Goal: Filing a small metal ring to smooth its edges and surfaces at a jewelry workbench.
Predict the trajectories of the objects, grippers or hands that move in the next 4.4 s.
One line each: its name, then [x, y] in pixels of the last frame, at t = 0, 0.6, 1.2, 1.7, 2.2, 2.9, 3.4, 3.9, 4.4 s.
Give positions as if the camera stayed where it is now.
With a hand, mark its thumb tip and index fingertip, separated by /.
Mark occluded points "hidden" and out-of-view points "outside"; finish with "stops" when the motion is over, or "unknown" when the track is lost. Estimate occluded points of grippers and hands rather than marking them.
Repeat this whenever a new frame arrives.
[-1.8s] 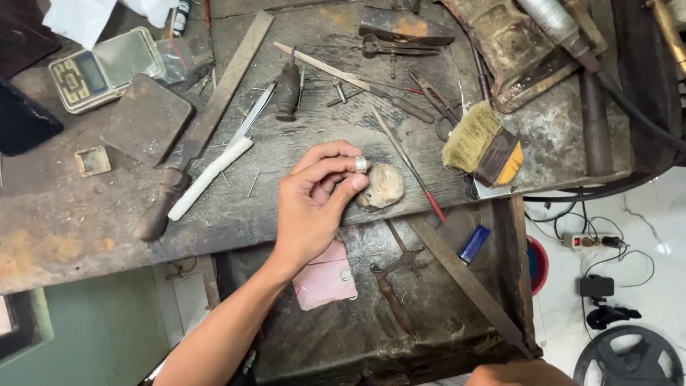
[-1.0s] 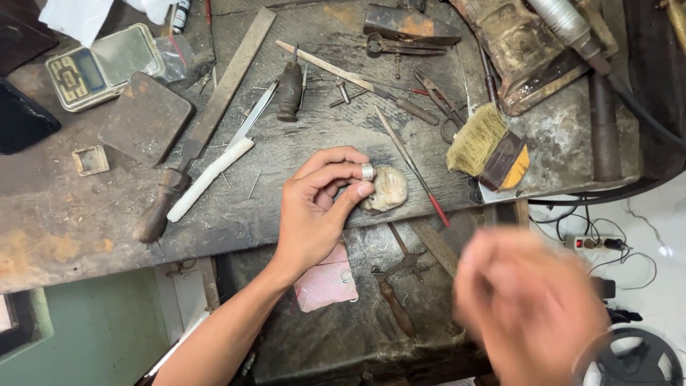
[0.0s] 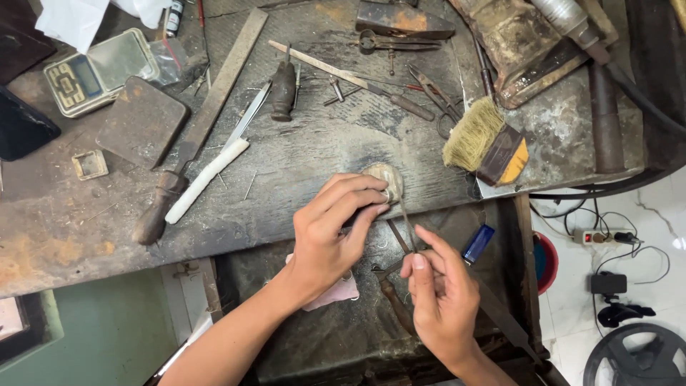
thin needle file with red handle: [412, 238] [399, 233] [393, 219] [393, 242] [392, 224] [393, 246] [392, 231] [389, 201] [386, 193]
left hand: [387, 204]/[382, 204] [382, 204]/[381, 198] [371, 203]/[382, 198] stops
right hand: [417, 263]/[420, 232] [406, 265]/[408, 237] [392, 259]/[392, 226] [395, 268]/[395, 237] [392, 261]/[392, 231] [394, 268]/[394, 237] [396, 264]/[396, 234] [391, 251]/[391, 220] [385, 248]/[387, 219]

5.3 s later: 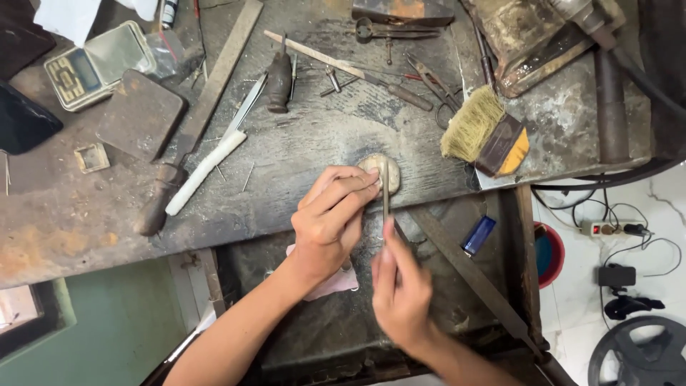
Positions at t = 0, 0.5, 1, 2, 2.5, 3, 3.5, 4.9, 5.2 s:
thin needle file with red handle: [386, 220] [409, 184] [388, 226] [383, 181] [384, 194] [386, 234] [403, 200] [384, 231] [385, 220]
right hand: [384, 247]/[384, 219] [408, 237]/[411, 203] [390, 256]/[389, 229] [383, 236]/[383, 205] [383, 241]/[382, 207] [384, 258]/[383, 228] [407, 248]/[410, 214] [386, 253]/[384, 226] [383, 251]/[380, 222]

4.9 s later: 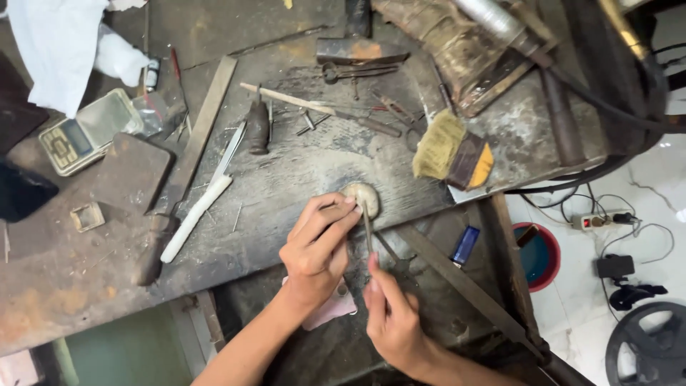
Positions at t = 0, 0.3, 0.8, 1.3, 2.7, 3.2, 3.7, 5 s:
thin needle file with red handle: [371, 254] [370, 244] [372, 259] [369, 216] [371, 236] [375, 262] [371, 233] [368, 215]
right hand: [375, 275]/[371, 249] [372, 273]/[365, 246] [373, 281]/[368, 256] [375, 261]/[369, 236] [373, 269]/[366, 243] [380, 288]/[374, 259] [372, 272]/[367, 246] [377, 258]/[370, 231]

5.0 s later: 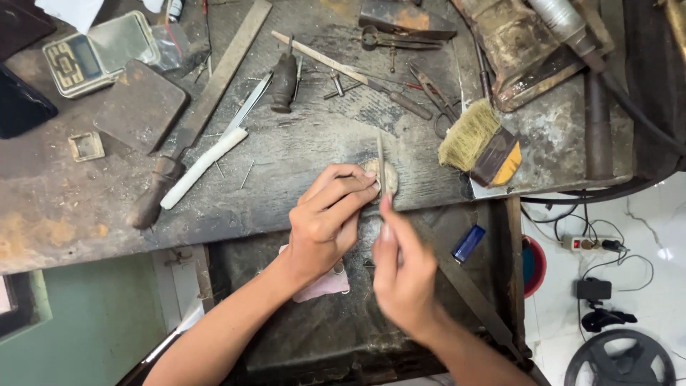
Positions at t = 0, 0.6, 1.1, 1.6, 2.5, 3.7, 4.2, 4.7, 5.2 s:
small silver ring: [376, 184] [376, 186] [374, 184] [375, 184] hidden [384, 215] [379, 210] [370, 210] [376, 207]
thin needle file with red handle: [384, 193] [384, 211] [386, 237] [410, 183] [459, 203] [401, 217] [421, 218] [412, 214] [411, 216]
left hand: [364, 196]/[376, 190] [363, 195]/[374, 189] [363, 192]/[374, 188] [365, 192]/[369, 191] [387, 262]/[377, 258] [381, 223]/[381, 206] [366, 211]/[377, 201] [362, 202]/[379, 208] [364, 206]/[378, 199]
right hand: [386, 239]/[382, 210] [382, 248]/[377, 219] [390, 262]/[385, 234] [412, 232]/[413, 194] [458, 241]/[459, 214] [415, 247]/[412, 225] [428, 243]/[427, 227] [422, 238]/[420, 226] [418, 238]/[415, 228]

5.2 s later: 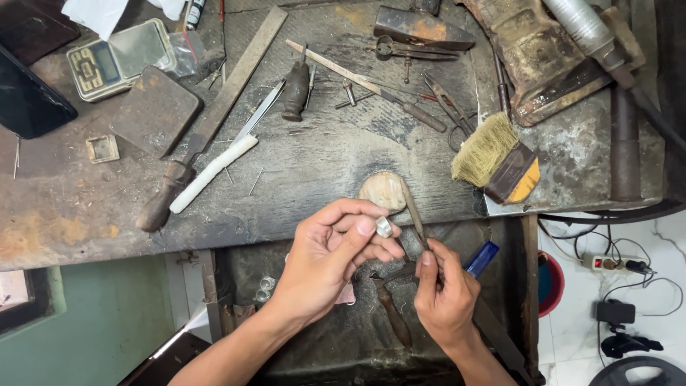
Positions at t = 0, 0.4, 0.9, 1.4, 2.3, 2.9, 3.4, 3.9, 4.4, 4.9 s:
small silver ring: [384, 226] [385, 223] [375, 216] [386, 201] [391, 198] [391, 200] [390, 201] [390, 201] stops
thin needle file with red handle: [421, 234] [420, 234] [420, 234] [424, 239] [399, 221] [393, 244] [389, 253] [391, 241] [393, 213] [395, 199]
left hand: [372, 225]/[386, 217] [380, 236]/[382, 217] [377, 224]/[379, 209] [386, 203]/[389, 196] [394, 203]/[377, 210] [393, 203]/[371, 209] [392, 204]/[370, 208] [393, 207]/[381, 204] [393, 209]/[386, 210] [388, 206]/[381, 211]
right hand: [427, 257]/[425, 246] [425, 256]/[423, 245] [423, 256]/[419, 244] [430, 267]/[429, 248] [400, 265]/[398, 237] [387, 274]/[388, 245] [384, 278]/[383, 251] [385, 272]/[387, 245] [385, 262]/[387, 234] [391, 251]/[391, 225]

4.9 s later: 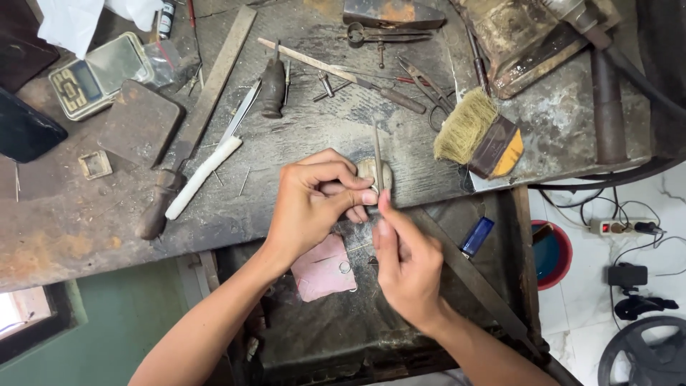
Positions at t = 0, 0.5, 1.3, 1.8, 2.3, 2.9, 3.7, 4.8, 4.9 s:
thin needle file with red handle: [381, 184] [385, 213] [377, 186] [385, 210] [396, 230] [400, 225] [392, 227] [384, 217] [382, 183]
left hand: [373, 192]/[365, 198] [376, 193]/[361, 195] [378, 194]/[363, 195] [378, 194]/[359, 196] [378, 193]/[362, 196] [383, 195]/[362, 198] [376, 201]/[370, 184] [378, 192]/[367, 195] [378, 192]/[367, 195]
right hand: [381, 235]/[378, 210] [383, 249]/[380, 222] [388, 235]/[380, 206] [386, 247]/[383, 218] [398, 257]/[394, 229] [412, 253]/[403, 229] [404, 258]/[398, 232] [382, 247]/[375, 233] [385, 227]/[377, 210]

